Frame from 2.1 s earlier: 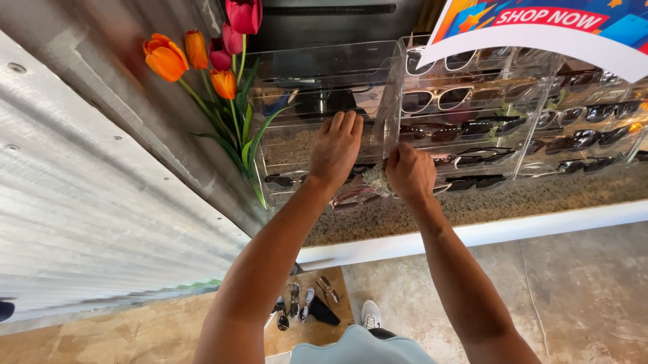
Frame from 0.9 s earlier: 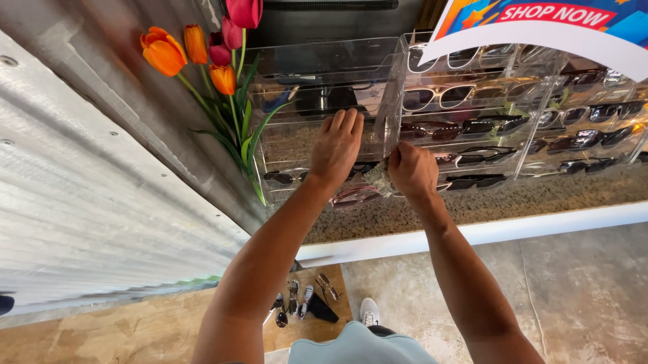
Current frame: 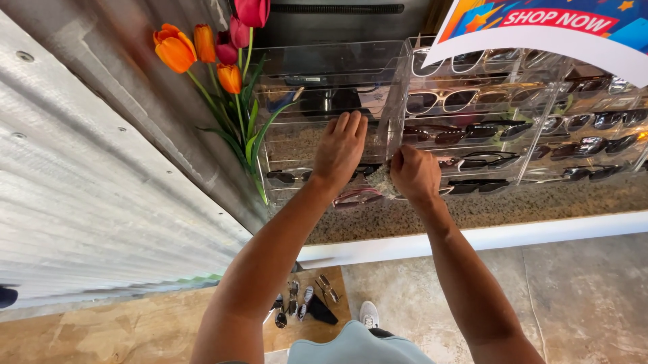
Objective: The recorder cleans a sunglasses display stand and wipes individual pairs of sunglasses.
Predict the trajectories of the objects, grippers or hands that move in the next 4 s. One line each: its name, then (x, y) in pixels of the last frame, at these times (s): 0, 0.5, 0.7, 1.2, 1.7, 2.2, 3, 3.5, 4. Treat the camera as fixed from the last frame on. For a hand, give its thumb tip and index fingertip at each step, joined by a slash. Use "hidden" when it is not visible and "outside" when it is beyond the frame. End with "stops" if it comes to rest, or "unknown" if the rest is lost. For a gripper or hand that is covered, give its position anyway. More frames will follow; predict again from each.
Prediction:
left hand: (349, 137)/(360, 114) (348, 137)/(361, 113) (351, 138)/(363, 113) (351, 137)/(359, 114) (352, 136)/(359, 116) (349, 134)/(354, 120) (374, 147)/(365, 128) (381, 144)/(377, 125) (383, 137)/(379, 142)

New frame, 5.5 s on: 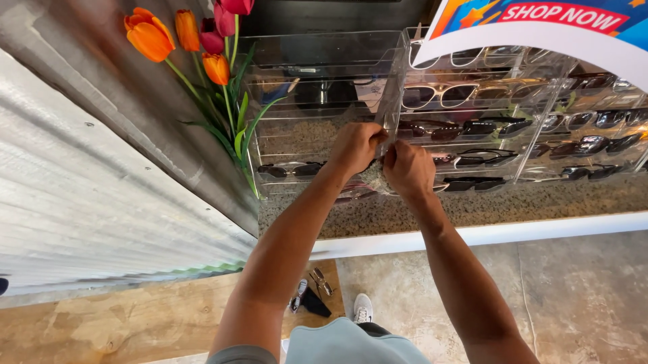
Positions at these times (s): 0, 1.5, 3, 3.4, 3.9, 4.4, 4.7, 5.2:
gray cleaning rag: (375, 179) (379, 211) (391, 287) (372, 273) (336, 307) (278, 317) (222, 302) (222, 302)
black lens cloth: (315, 303) (315, 303) (315, 303) (315, 303) (315, 303) (315, 303) (315, 303) (302, 284)
left hand: (380, 138)/(385, 137) (293, 210)/(298, 196) (297, 181)/(293, 176) (359, 272)/(340, 246) (296, 358)/(284, 350) outside outside outside
right hand: (395, 144)/(393, 158) (363, 190)/(363, 182) (393, 260)/(388, 253) (383, 255)/(368, 250) (319, 325)/(305, 310) (239, 325)/(237, 308) (248, 316)/(252, 305) (301, 290)/(302, 282)

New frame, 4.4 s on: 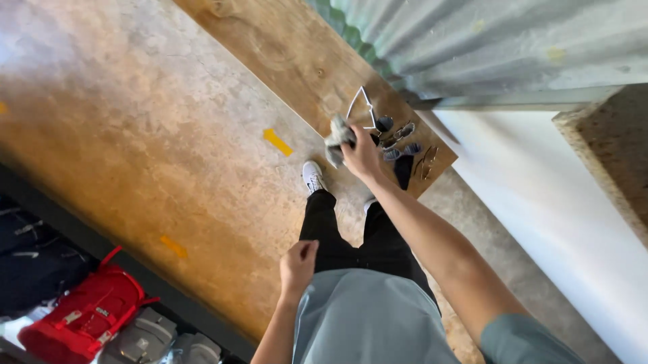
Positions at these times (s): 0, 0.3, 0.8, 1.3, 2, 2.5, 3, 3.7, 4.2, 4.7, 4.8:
gray cleaning rag: (338, 140) (291, 78) stops
black lens cloth: (403, 170) (403, 170) (398, 144) (389, 179) (417, 174) (418, 161) (419, 158) (429, 193) (470, 264) (517, 278) (518, 277)
gold-framed rectangular sunglasses: (426, 163) (426, 163) (426, 163) (426, 163) (426, 163) (429, 136) (431, 137) (417, 165) (449, 170) (490, 184) (497, 184)
left hand: (315, 242)/(312, 243) (282, 230)/(288, 238) (280, 230)/(283, 233) (294, 216)/(293, 222) (306, 213)/(305, 209) (297, 224)/(299, 221) (296, 226)/(297, 224) (411, 181)/(408, 168) (443, 245)/(460, 236) (497, 287)/(502, 265) (506, 298)/(515, 266)
right hand: (343, 142)/(350, 123) (342, 132)/(348, 123) (396, 147)/(402, 140) (404, 169)/(400, 171) (426, 152)/(429, 160) (426, 143)/(430, 149) (430, 147)/(433, 154) (445, 201)/(453, 203) (495, 258)/(488, 245) (584, 272)/(553, 249) (593, 271)/(558, 250)

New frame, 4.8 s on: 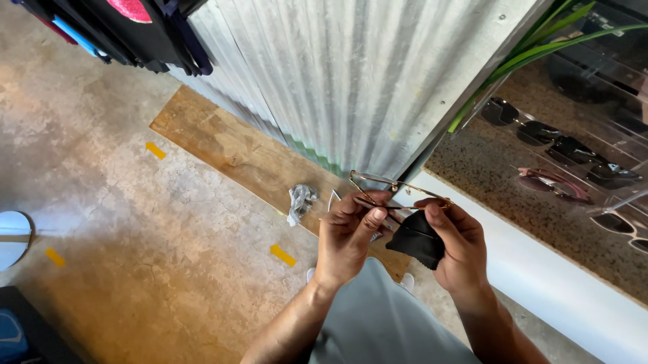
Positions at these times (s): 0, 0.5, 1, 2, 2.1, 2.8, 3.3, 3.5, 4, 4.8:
black lens cloth: (416, 240) (413, 243) (412, 247) (416, 230) (415, 231) (420, 232) (458, 204) (458, 205) stops
left hand: (378, 209)/(384, 197) (359, 212)/(378, 208) (359, 212)/(373, 215) (351, 213)/(370, 213) (351, 214)/(369, 214) (374, 219)/(343, 172) (363, 209)/(344, 179) (360, 203)/(345, 175) (375, 208)/(333, 163) (373, 206)/(331, 168)
right hand: (436, 210)/(421, 206) (433, 214)/(417, 210) (429, 218)/(415, 214) (443, 208)/(432, 200) (443, 207)/(433, 201) (440, 207)/(430, 194) (430, 196)/(453, 176) (435, 195)/(453, 178) (419, 205)/(447, 181) (422, 200)/(447, 186)

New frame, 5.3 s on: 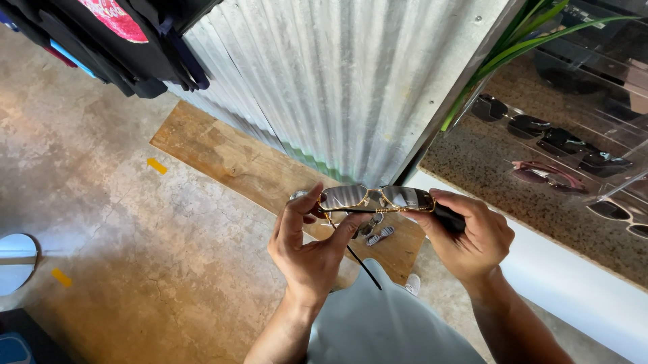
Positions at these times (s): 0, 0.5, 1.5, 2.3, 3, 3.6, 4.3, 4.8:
black lens cloth: (447, 216) (446, 217) (455, 212) (449, 220) (447, 227) (411, 242) (404, 239) (413, 247)
gold-framed rectangular sunglasses: (376, 198) (376, 197) (390, 195) (387, 198) (387, 199) (371, 227) (381, 232) (386, 242)
left hand: (363, 216)/(319, 186) (364, 216)/(317, 181) (365, 252)/(339, 210) (360, 247)/(338, 191) (333, 218)/(334, 198) (349, 235)/(351, 224) (361, 237)/(363, 223) (371, 248)/(376, 236)
right hand: (413, 212)/(439, 194) (415, 211)/(435, 194) (431, 206)/(451, 193) (426, 210)/(445, 198) (421, 219)/(439, 206) (407, 229)/(396, 204) (382, 261)/(374, 207) (390, 267)/(375, 216)

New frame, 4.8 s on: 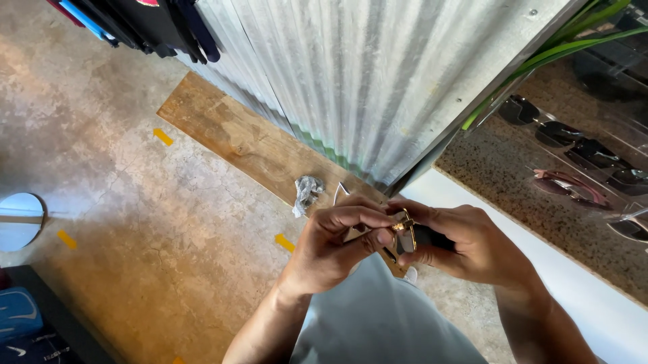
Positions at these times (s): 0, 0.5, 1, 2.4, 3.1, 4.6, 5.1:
black lens cloth: (431, 239) (437, 237) (438, 237) (441, 236) (441, 226) (398, 216) (418, 206)
gold-framed rectangular sunglasses: (404, 232) (406, 223) (412, 221) (416, 217) (416, 205) (382, 195) (406, 206)
left hand: (388, 237)/(395, 225) (374, 225)/(391, 211) (388, 229)/(398, 219) (394, 241)/(396, 214) (400, 227)/(402, 197) (379, 200)/(390, 189) (393, 210)/(406, 195)
right hand: (405, 257)/(393, 204) (416, 247)/(402, 198) (420, 246)/(404, 197) (429, 237)/(408, 195) (424, 226)/(414, 186) (410, 240)/(404, 212) (409, 219)/(410, 208)

